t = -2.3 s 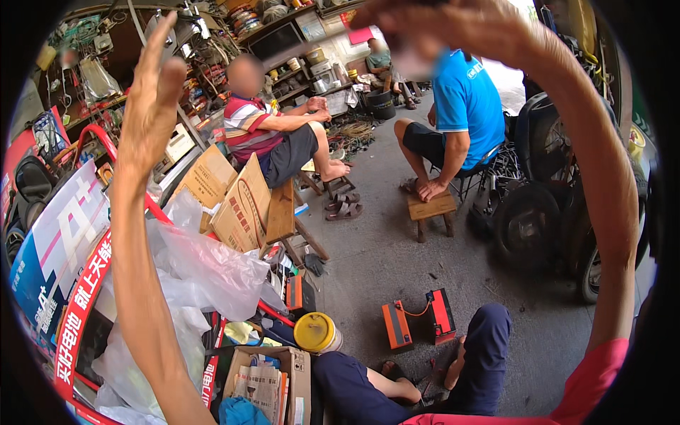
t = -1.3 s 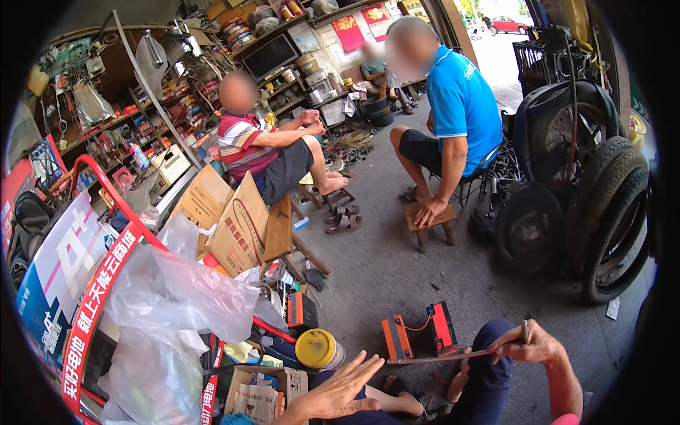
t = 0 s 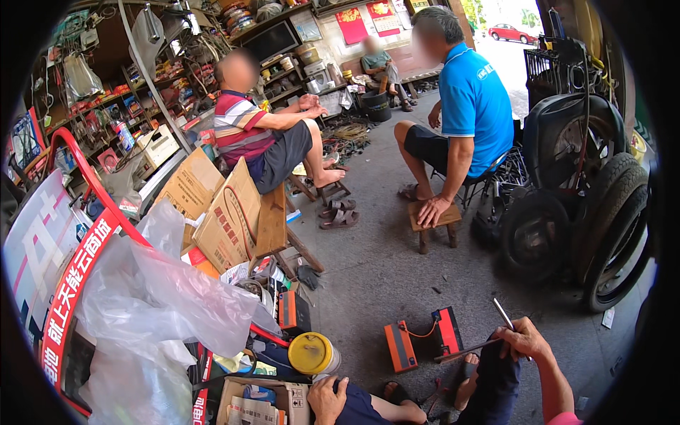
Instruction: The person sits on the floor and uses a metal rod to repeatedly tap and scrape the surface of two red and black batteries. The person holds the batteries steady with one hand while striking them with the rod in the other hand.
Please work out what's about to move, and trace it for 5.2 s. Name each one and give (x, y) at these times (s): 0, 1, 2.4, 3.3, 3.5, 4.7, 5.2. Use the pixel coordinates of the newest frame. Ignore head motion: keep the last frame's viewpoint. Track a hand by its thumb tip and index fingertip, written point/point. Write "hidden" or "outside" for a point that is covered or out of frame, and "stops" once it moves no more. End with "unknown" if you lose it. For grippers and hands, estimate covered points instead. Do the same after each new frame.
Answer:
metal T-handle socket wrench: (487, 343) (480, 346) (429, 357) (402, 351) (404, 351) (450, 342) (451, 341)
left hand: (346, 379)/(336, 376) (411, 382)/(404, 362) (432, 410)/(426, 407) (430, 413)/(427, 411) (428, 413)/(427, 411) (428, 419)/(423, 416) (427, 420)/(423, 417)
right hand: (502, 331)/(498, 341) (489, 339)/(488, 347) (432, 353)/(441, 359) (387, 349)/(403, 357) (390, 346)/(404, 354) (460, 333)/(460, 336) (459, 336)/(459, 337)

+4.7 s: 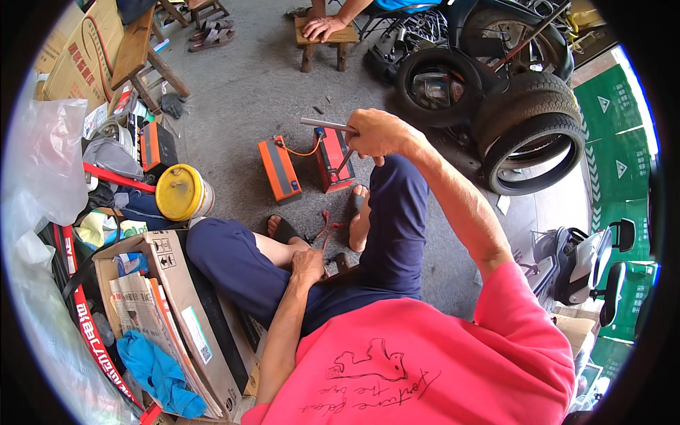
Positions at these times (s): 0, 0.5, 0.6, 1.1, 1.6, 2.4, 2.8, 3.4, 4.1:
metal T-handle socket wrench: (350, 152) (349, 152) (350, 153) (343, 154) (332, 114) (292, 121) (283, 116) (266, 105) (253, 92)
left hand: (324, 261)/(318, 258) (325, 262)/(319, 258) (324, 262)/(319, 259) (325, 262)/(320, 259) (327, 261)/(320, 258) (328, 261)/(320, 258) (329, 256)/(324, 255) (227, 117)/(223, 83) (249, 117)/(240, 130)
right hand: (363, 141)/(361, 147) (361, 147)/(359, 149) (358, 149)/(355, 146) (351, 154)/(350, 155) (343, 112)/(338, 117) (303, 119)/(296, 119) (287, 102)/(287, 106) (260, 98)/(262, 86) (255, 94)/(269, 73)

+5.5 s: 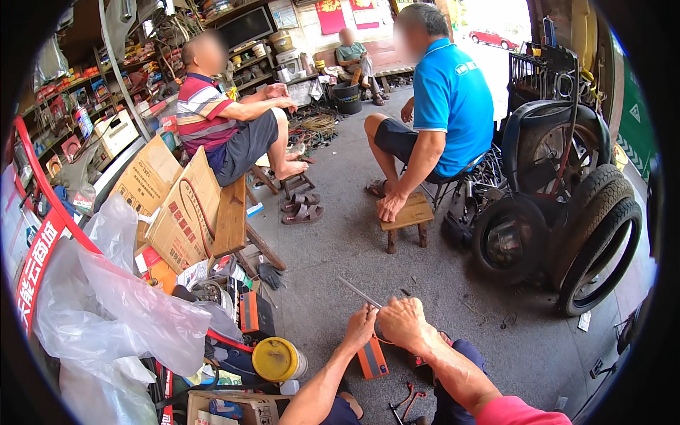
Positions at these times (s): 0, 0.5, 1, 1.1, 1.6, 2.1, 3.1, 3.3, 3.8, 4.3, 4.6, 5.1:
metal T-handle socket wrench: (373, 305) (360, 318) (353, 314) (352, 316) (354, 316) (359, 311) (360, 315) (357, 319) (354, 314) (354, 315) (362, 310) (360, 311)
left hand: (375, 309)/(373, 310) (373, 318)/(372, 321) (367, 316)/(367, 318) (366, 320)/(366, 321) (367, 312)/(370, 318) (370, 310)/(371, 315) (366, 312)/(365, 318) (369, 312)/(369, 319) (363, 313)/(364, 304) (370, 305)/(362, 313) (372, 308)/(373, 304) (366, 312)/(363, 310)
right hand: (388, 324)/(388, 319) (411, 265)/(422, 260) (358, 328)/(368, 322) (350, 332)/(363, 325) (432, 288)/(433, 289) (382, 313)/(397, 312) (388, 312)/(391, 302) (401, 284)/(404, 275) (390, 295)/(399, 296) (404, 293)/(413, 298) (406, 297)/(418, 298) (414, 317)/(419, 310)

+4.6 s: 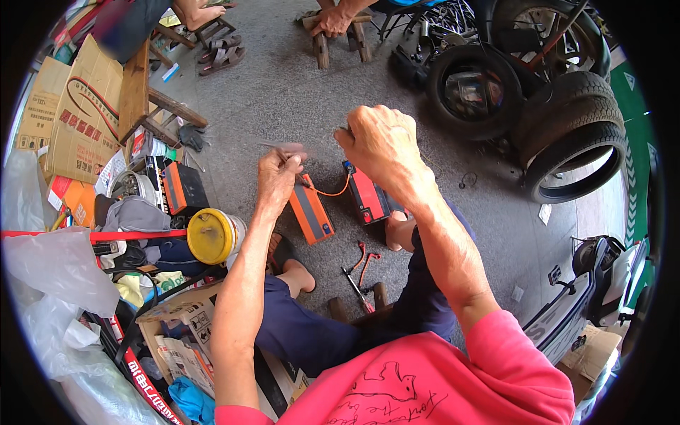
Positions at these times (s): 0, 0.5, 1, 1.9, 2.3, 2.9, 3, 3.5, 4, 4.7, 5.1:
metal T-handle socket wrench: (285, 157) (283, 159) (263, 164) (217, 182) (217, 187) (221, 182) (234, 175) (336, 140) (351, 127) (354, 126) (339, 131)
left hand: (299, 153)/(300, 148) (291, 160)/(288, 156) (274, 163)/(271, 166) (227, 173)/(224, 174) (229, 177)/(224, 175) (230, 170)/(230, 170) (240, 163)/(240, 165) (339, 151)/(336, 151) (357, 138)/(354, 132) (359, 142)/(354, 143) (351, 142)/(348, 136)
right hand: (340, 134)/(360, 137) (356, 164)/(362, 155) (305, 192)/(305, 184) (307, 210)/(307, 211) (308, 201)/(309, 201) (310, 214)/(313, 211) (316, 194)/(321, 187) (341, 146)/(345, 142) (355, 128)/(364, 128) (359, 127)/(365, 127) (342, 139)/(338, 128)

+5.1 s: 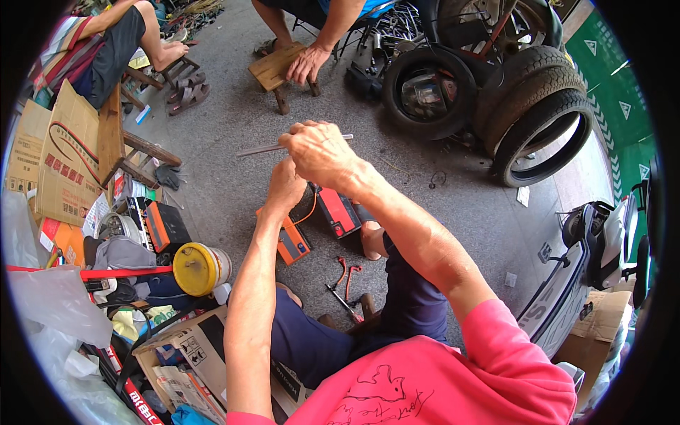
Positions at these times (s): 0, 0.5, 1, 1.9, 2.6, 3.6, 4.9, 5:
metal T-handle socket wrench: (294, 152) (301, 159) (292, 157) (294, 154) (297, 151) (303, 151) (258, 190) (257, 192)
short orange jumper cable: (309, 215) (309, 215) (309, 215) (309, 215) (309, 215) (308, 216) (333, 284) (334, 285)
left hand: (308, 160)/(305, 155) (315, 158)/(312, 148) (306, 150)/(309, 157) (320, 149)/(304, 161) (310, 153)/(307, 140) (318, 150)/(305, 151) (275, 185)/(276, 190) (273, 187)/(275, 192)
right hand: (295, 158)/(291, 149) (273, 167)/(288, 158) (356, 89)/(374, 75) (362, 98)/(372, 103) (361, 108)/(372, 113) (312, 201)/(324, 191) (321, 246)/(321, 242) (324, 246)/(323, 243)

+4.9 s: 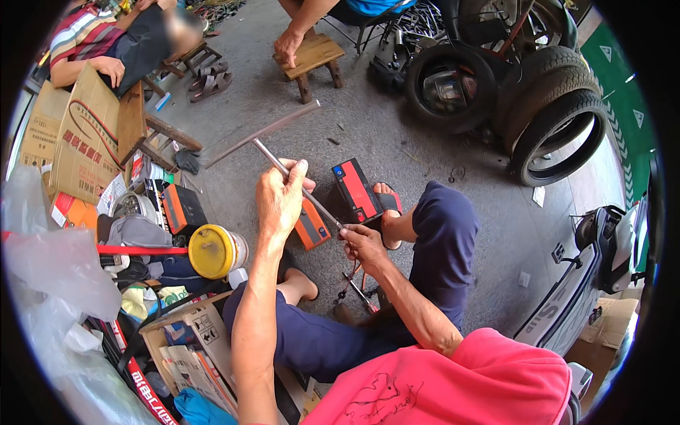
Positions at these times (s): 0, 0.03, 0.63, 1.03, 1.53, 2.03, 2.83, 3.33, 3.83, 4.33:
metal T-handle socket wrench: (283, 170) (282, 171) (258, 191) (227, 228) (203, 252) (192, 252) (192, 261) (187, 258) (187, 256) (192, 261)
short orange jumper cable: (355, 266) (355, 267) (364, 254) (399, 264) (379, 260) (383, 274) stops
left hand: (303, 162)/(303, 169) (301, 163)/(302, 170) (255, 174)/(266, 177) (202, 190)/(217, 189) (183, 213)/(198, 207) (176, 233)/(191, 226) (177, 232)/(190, 231) stops
right hand: (343, 230)/(342, 227) (345, 230)/(344, 227) (367, 202)/(371, 206) (405, 217)/(401, 220) (375, 244)/(380, 242) (376, 240)/(381, 241) (349, 161)/(348, 161) (343, 167)/(346, 165) stops

